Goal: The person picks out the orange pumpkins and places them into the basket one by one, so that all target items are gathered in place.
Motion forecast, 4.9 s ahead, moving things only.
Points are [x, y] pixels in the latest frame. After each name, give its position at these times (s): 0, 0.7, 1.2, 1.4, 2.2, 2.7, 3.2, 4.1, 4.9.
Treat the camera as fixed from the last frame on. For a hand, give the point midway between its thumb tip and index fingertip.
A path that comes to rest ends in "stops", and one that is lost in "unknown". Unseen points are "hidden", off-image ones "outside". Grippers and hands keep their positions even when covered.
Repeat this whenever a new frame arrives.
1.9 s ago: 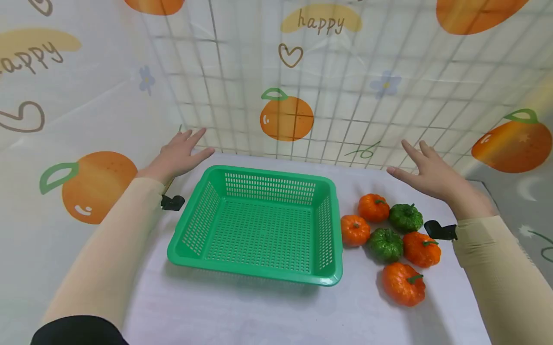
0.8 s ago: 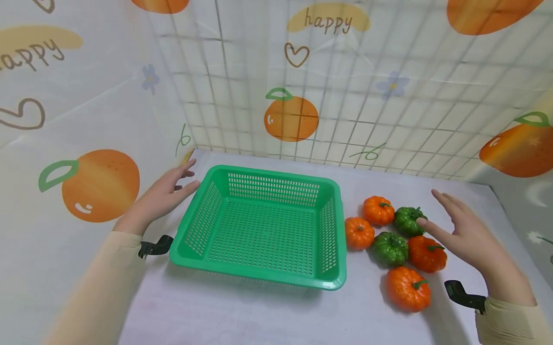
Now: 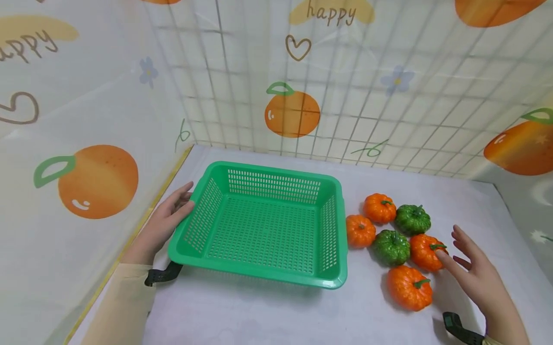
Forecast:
orange toy pumpkin: [428, 252] [428, 251] [429, 251] [439, 249] [421, 212] [386, 191] [341, 183] [266, 191] [236, 205]
right hand: [440, 236] [427, 246] [428, 247] [437, 245] [421, 210] [384, 189] [338, 182] [263, 191] [237, 205]

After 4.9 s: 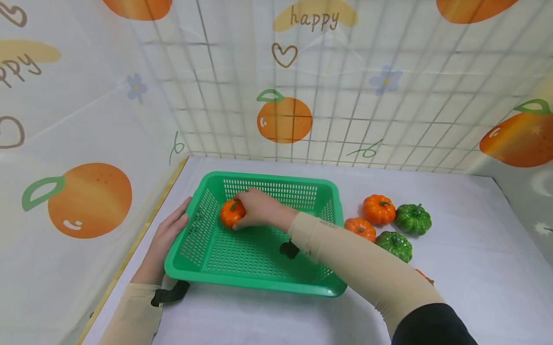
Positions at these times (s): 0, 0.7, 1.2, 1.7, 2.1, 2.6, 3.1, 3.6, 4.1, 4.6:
right hand: [233, 214] [231, 212] [235, 206] [255, 202] [292, 203] [345, 217] [379, 238] [419, 258] [420, 274] [417, 282]

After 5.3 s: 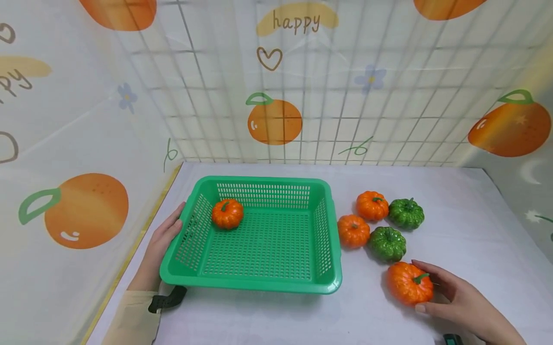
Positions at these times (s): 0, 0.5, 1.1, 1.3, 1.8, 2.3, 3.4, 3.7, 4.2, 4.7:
orange toy pumpkin: [410, 284] [420, 277] [399, 238] [381, 225] [339, 207] [291, 208] [249, 215] [242, 220] [230, 232] [221, 247]
right hand: [410, 280] [419, 273] [400, 233] [383, 221] [341, 204] [292, 204] [248, 212] [240, 218] [230, 231] [220, 244]

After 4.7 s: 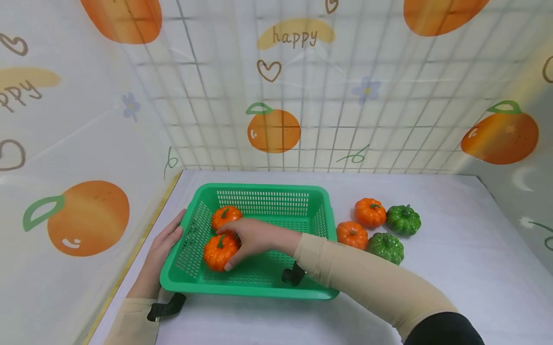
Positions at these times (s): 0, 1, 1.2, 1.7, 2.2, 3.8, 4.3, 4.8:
right hand: [220, 250] [216, 260] [216, 261] [220, 255] [243, 237] [351, 219] [347, 225] [345, 230]

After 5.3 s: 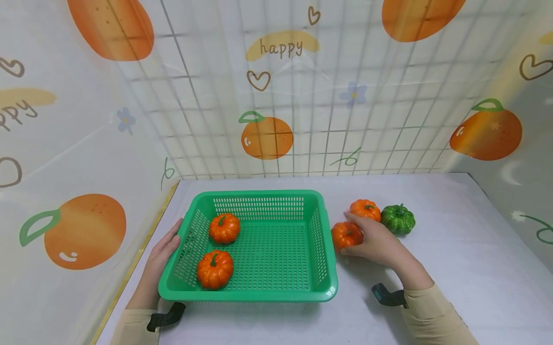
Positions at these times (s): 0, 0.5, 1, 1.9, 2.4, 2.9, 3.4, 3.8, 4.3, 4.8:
orange toy pumpkin with short stem: [347, 237] [347, 230] [349, 226] [344, 210] [325, 201] [302, 196] [283, 200] [272, 208] [264, 221] [265, 228]
right hand: [340, 231] [341, 228] [343, 225] [337, 208] [317, 200] [294, 195] [276, 199] [266, 207] [258, 221] [259, 228]

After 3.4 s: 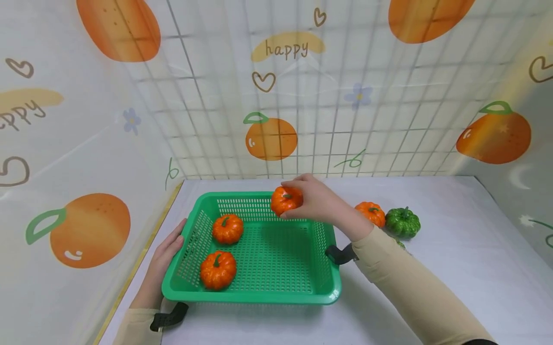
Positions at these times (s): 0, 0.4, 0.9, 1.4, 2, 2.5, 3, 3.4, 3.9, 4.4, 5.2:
orange toy pumpkin with short stem: [287, 201] [276, 209] [267, 222] [268, 229] stops
right hand: [279, 200] [270, 208] [261, 222] [262, 229] [263, 229] [264, 231] [264, 230] [265, 225] [269, 212] [290, 205] [343, 203]

